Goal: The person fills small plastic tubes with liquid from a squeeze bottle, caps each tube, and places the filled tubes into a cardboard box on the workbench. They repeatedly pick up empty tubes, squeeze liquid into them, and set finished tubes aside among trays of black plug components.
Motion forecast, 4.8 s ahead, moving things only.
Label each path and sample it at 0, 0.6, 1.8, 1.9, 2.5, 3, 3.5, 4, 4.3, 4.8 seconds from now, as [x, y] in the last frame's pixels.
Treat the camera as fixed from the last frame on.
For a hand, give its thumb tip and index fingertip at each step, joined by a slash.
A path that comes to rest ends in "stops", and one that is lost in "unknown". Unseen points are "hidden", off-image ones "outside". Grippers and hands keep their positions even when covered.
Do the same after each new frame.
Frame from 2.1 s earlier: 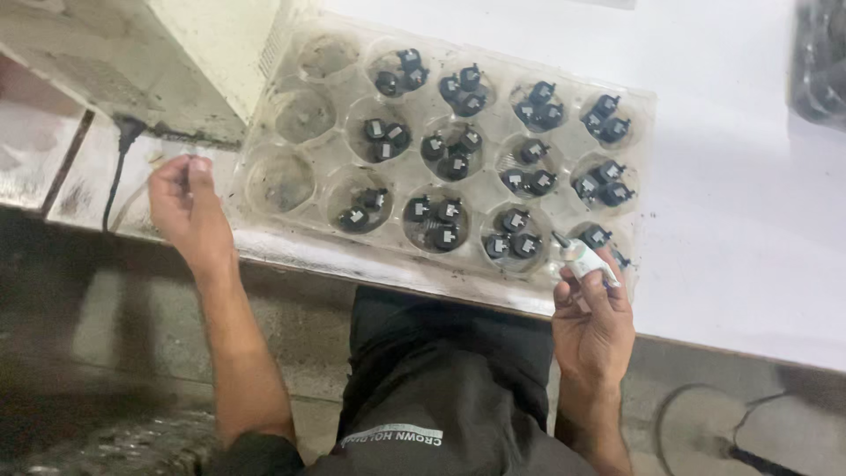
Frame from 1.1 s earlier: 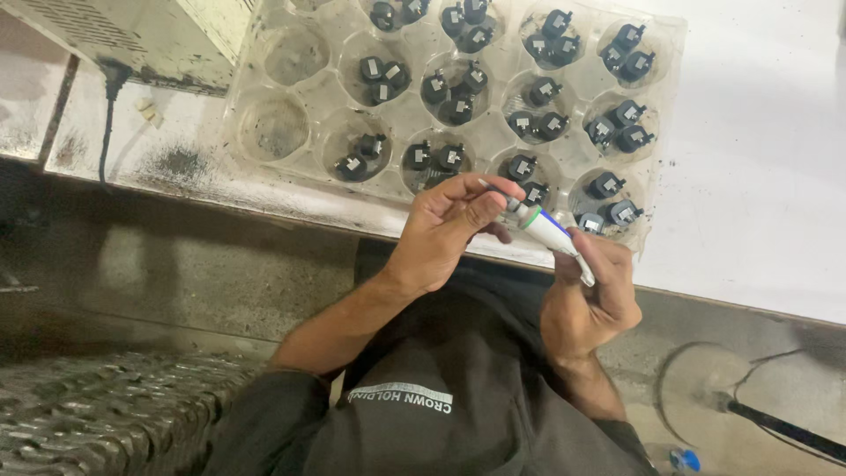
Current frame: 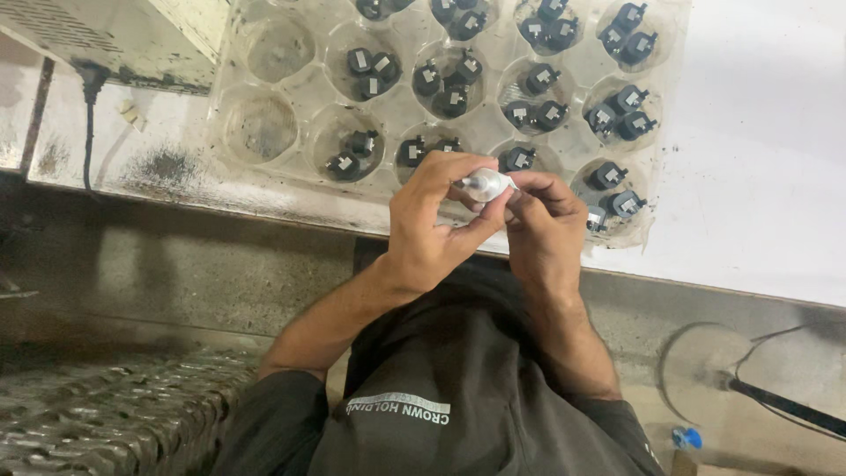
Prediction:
squeezed white glue tube with nozzle: [486, 185] [476, 175] [482, 214] [511, 219] [509, 215] [492, 206] [499, 186] [507, 192] [497, 188] [492, 182]
clear nozzle cap: [463, 184] [423, 127] [470, 201] [516, 218] [526, 208] [508, 177] [501, 142] [545, 143] [523, 127] [501, 139]
left hand: [504, 196]/[486, 158] [495, 191]/[500, 178] [495, 244]/[493, 210] [495, 242]/[494, 203] [488, 236]/[485, 222] [479, 232]/[471, 229] [491, 221]/[474, 219] [491, 224]/[486, 219] [487, 218]/[481, 216] [487, 212]/[471, 210]
right hand: [517, 191]/[514, 179] [495, 214]/[491, 220] [497, 235]/[499, 226] [505, 227]/[502, 218] [508, 228]/[508, 222] [496, 225]/[492, 222] [510, 210]/[514, 210] [504, 223]/[499, 216] [501, 222]/[498, 212] [504, 205]/[509, 200]

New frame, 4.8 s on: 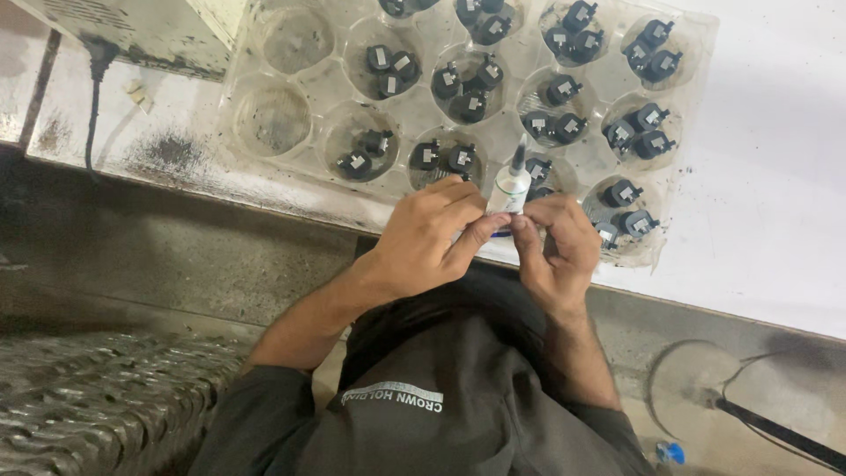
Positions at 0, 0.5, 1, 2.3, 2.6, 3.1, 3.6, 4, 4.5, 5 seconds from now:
squeezed white glue tube with nozzle: [508, 193] [508, 195] [486, 175] [526, 183] [533, 194] [510, 172] [514, 182] [497, 168] [166, 112] [219, 136]
clear nozzle cap: [521, 151] [516, 137] [459, 99] [521, 158] [531, 177] [495, 106] [494, 126] [452, 149] [124, 92] [199, 109]
left hand: [502, 224]/[485, 221] [509, 228]/[496, 222] [483, 168]/[497, 139] [533, 213]/[540, 159] [540, 218]/[547, 170] [516, 175]/[515, 160] [522, 190]/[524, 165] [505, 189]/[502, 154] [186, 113]/[175, 110] [204, 136]/[186, 132]
right hand: [517, 216]/[523, 212] [521, 215]/[525, 218] [506, 242]/[493, 229] [522, 222]/[518, 206] [534, 218]/[529, 202] [531, 227]/[511, 211] [541, 219]/[573, 177] [515, 190]/[525, 171] [359, 182]/[348, 156] [251, 196]/[254, 199]

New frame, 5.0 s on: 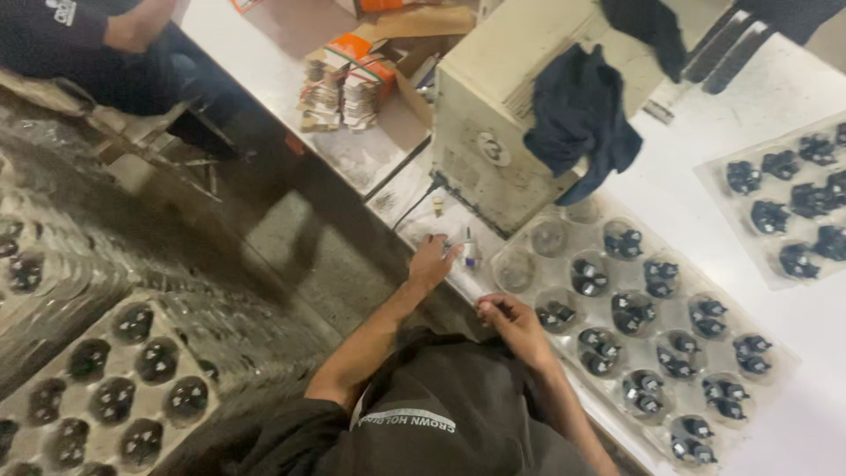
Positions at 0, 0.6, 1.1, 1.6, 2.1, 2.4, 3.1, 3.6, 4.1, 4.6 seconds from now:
roll of masking tape: hidden hidden hidden hidden outside [367, 20] [362, 90] [359, 139] [383, 66] hidden
small clear plastic bag: hidden hidden hidden hidden outside [368, 32] [391, 70] [355, 92] [284, 68] [321, 6]
left hand: [461, 247]/[446, 234] [322, 344]/[313, 362] [272, 251]/[266, 263] [241, 167]/[234, 175] [295, 80]/[297, 92] [364, 30]/[373, 38] [385, 75]/[389, 69] [337, 52]/[355, 60] [276, 42]/[297, 49] outside/[342, 10]
right hand: [489, 308]/[482, 304] [403, 232]/[405, 231] [427, 83]/[437, 78] [483, 3]/outside outside [374, 47]/[382, 44] [395, 93]/[395, 79] [389, 116]/[393, 110] [403, 78]/[411, 84] outside

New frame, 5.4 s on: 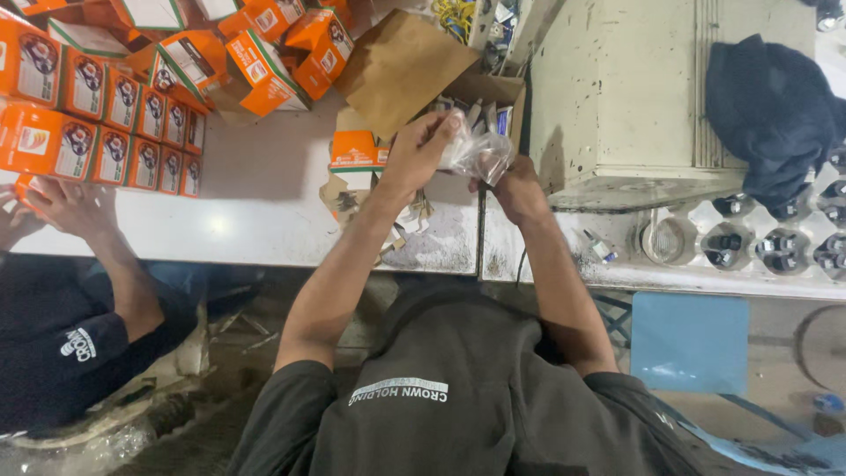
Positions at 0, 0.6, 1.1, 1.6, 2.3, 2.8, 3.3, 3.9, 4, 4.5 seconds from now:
small clear plastic bag: [476, 151] [481, 160] [486, 173] [493, 185] [475, 192] [481, 188] [487, 192] [481, 183] [483, 184] [458, 136]
left hand: [454, 120]/[462, 121] [475, 142]/[465, 135] [477, 153]/[468, 147] [494, 174]/[479, 159] [484, 176]/[456, 154] [483, 173]/[469, 155] [494, 182]/[477, 169] [483, 165]/[487, 164] [479, 175]/[483, 175] [451, 165]/[445, 140]
right hand: [481, 159]/[475, 161] [487, 149]/[472, 137] [489, 161]/[477, 158] [488, 173]/[477, 167] [476, 197]/[471, 183] [487, 186]/[477, 176] [485, 181]/[474, 167] [505, 182]/[506, 173] [505, 185]/[500, 176] [464, 137]/[464, 127]

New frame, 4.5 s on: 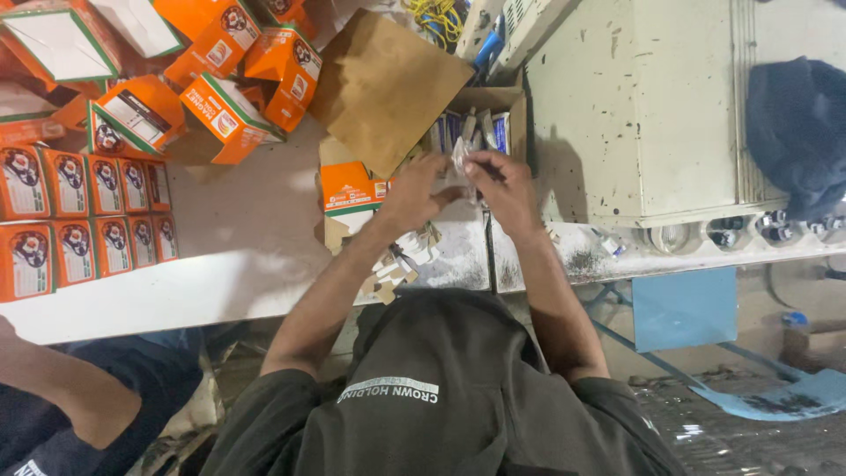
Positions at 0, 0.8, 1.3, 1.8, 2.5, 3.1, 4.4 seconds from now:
full white and blue glue tube: hidden hidden hidden hidden hidden [471, 130] [501, 110]
left hand: [459, 195]/[449, 168] outside [376, 376]/[372, 365] [403, 344]/[403, 339] [407, 298]/[407, 292] [464, 187]/[469, 159] [429, 142]/[421, 121]
right hand: [471, 167]/[468, 153] [526, 338]/[523, 332] [517, 291]/[515, 290] [519, 293]/[519, 285] [470, 116]/[484, 115] [477, 107]/[467, 103] [523, 84]/[530, 79]

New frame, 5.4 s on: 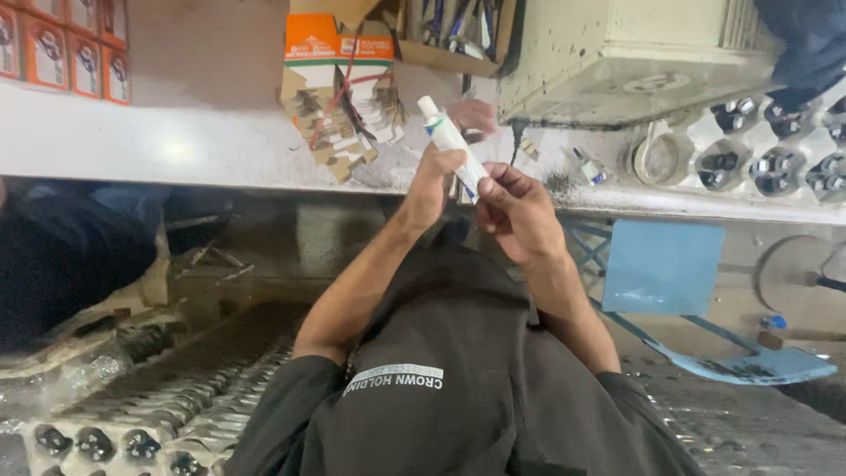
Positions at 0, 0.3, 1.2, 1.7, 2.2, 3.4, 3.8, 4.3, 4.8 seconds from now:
full white and blue glue tube: [456, 152] [457, 176] [481, 221] [501, 287] [504, 272] [409, 183] [375, 119] [386, 111] [392, 133]
small white tube cap: [428, 106] [409, 155] [446, 195] [462, 217] [484, 246] hidden [443, 104] [387, 88] [396, 119]
left hand: [471, 157]/[485, 140] [486, 197]/[484, 175] [490, 229]/[488, 205] [476, 258]/[504, 258] [473, 245]/[496, 242] [428, 178]/[423, 185] [403, 111]/[386, 121] [420, 122]/[395, 98] [395, 142]/[394, 119]
right hand: [486, 179]/[479, 174] [502, 192]/[498, 181] [496, 246]/[487, 246] [520, 289]/[490, 302] [496, 266]/[477, 260] [448, 111]/[471, 109] [445, 112]/[444, 104] [394, 91]/[397, 74] [409, 126]/[402, 107]

